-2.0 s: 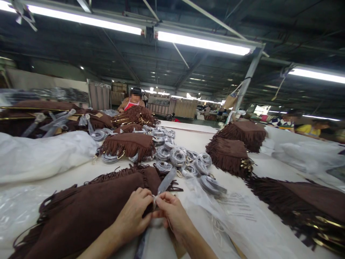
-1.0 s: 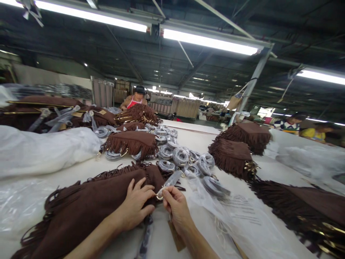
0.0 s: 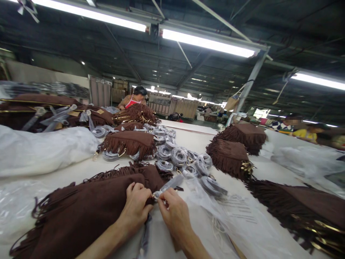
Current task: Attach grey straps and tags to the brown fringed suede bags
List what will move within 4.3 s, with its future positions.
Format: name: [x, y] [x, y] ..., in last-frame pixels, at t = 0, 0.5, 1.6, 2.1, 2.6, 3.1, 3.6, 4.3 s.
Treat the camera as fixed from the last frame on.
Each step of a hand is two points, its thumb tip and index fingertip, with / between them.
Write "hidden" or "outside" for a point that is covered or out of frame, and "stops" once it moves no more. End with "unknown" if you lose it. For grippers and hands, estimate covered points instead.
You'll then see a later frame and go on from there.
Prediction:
brown fringed suede bag: [89, 214] [89, 213] [88, 214] [89, 213] [89, 213] [88, 211] [93, 203] [99, 204]
brown paper hang tag: [176, 243] [176, 243] [175, 232] [175, 234] [176, 233] [169, 223] [170, 203] hidden
left hand: [147, 206]/[151, 204] [146, 207]/[151, 205] [157, 200]/[158, 206] [156, 193]/[155, 200] [155, 193]/[154, 201] [154, 190]/[151, 194] [155, 194]/[158, 188] [166, 201]/[168, 207]
right hand: [161, 200]/[159, 204] [159, 199]/[154, 202] [161, 192]/[161, 199] [158, 198]/[158, 191] [160, 197]/[162, 192] [169, 194]/[169, 188] [172, 203]/[172, 183] [180, 185]/[164, 184]

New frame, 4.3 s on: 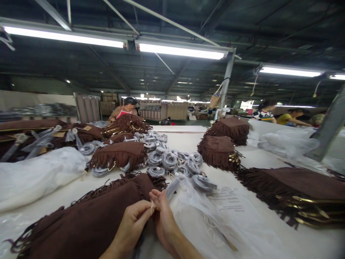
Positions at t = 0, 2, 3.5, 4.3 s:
brown fringed suede bag: [84, 225] [27, 98] [1, 128] [1, 128]
brown fringed suede bag: [144, 182] [144, 182] [123, 195] [117, 199]
left hand: [153, 209]/[157, 214] [44, 147]/[42, 145] [75, 227]/[83, 226] [91, 205]/[92, 213]
right hand: [167, 189]/[155, 191] [177, 186]/[174, 187] [169, 196]/[171, 198] [151, 219]/[148, 224]

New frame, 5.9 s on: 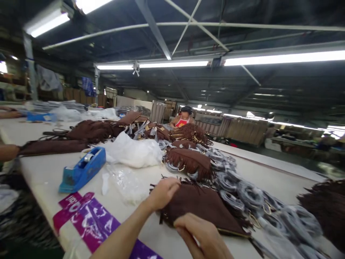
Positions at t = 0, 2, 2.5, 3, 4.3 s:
brown fringed suede bag: [199, 207] [202, 205] [204, 202] [197, 200] [191, 199]
right hand: [174, 220]/[170, 226] [237, 239]/[230, 243] [239, 236]/[240, 240] [203, 219]/[198, 220] [191, 205]/[192, 202]

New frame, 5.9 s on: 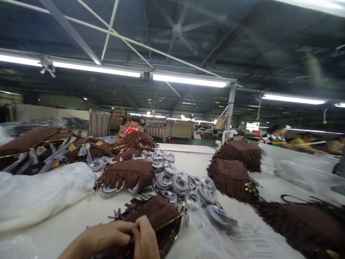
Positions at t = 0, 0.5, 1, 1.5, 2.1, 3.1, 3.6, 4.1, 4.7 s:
brown fringed suede bag: [146, 222] [145, 219] [144, 218] [142, 226] [145, 228] [136, 240] stops
coiled grey strap: [180, 184] [183, 183] [147, 182] [117, 217] [120, 230] [115, 237] [112, 242] outside outside
left hand: [130, 241]/[140, 241] [184, 192]/[186, 190] [140, 188]/[146, 186] [125, 201]/[122, 203] [132, 205]/[131, 213] unknown

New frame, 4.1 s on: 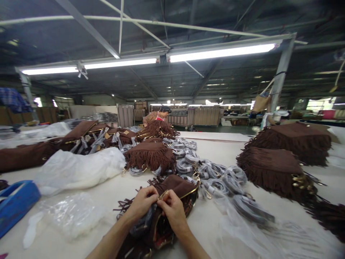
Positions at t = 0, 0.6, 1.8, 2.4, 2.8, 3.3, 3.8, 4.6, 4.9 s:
coiled grey strap: [141, 222] [140, 221] [134, 210] [134, 210] [134, 210] [134, 210] [134, 210] [188, 207] [193, 231]
left hand: [157, 196]/[157, 199] [156, 188]/[153, 192] [158, 199]/[158, 203] [157, 199]/[158, 203] [157, 199]/[159, 203] [157, 199]/[160, 203] [153, 195]/[157, 194] [167, 224]/[164, 200] [157, 241]/[165, 219]
right hand: [157, 200]/[164, 203] [172, 189]/[169, 192] [161, 197]/[166, 193] [163, 199]/[166, 199] [163, 199]/[165, 197] [163, 198]/[165, 194] [163, 199]/[162, 199] [188, 208]/[189, 209] [191, 230]/[195, 232]

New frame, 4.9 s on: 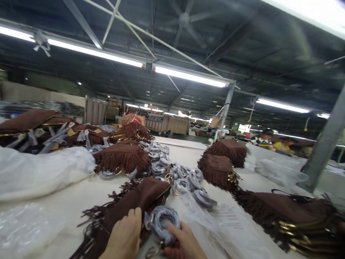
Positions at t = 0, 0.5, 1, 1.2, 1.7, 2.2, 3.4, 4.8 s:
brown fringed suede bag: [132, 209] [126, 211] [121, 209] [124, 206] [119, 207] [119, 211] [124, 213] [133, 210]
coiled grey strap: [164, 224] [148, 218] hidden hidden hidden hidden hidden hidden
brown paper hang tag: hidden hidden hidden hidden hidden hidden [232, 250] [241, 241]
left hand: [132, 240]/[140, 218] [119, 214]/[129, 212] [111, 228]/[124, 222] [102, 224]/[118, 215] [125, 216]/[134, 206] [156, 226]/[156, 221] [101, 219]/[112, 212] [214, 238]/[224, 231]
right hand: [164, 222]/[166, 224] [154, 209]/[154, 216] [156, 203]/[154, 204] [176, 201]/[167, 194] [160, 196]/[161, 200] [156, 217]/[161, 224] outside outside/[246, 255]

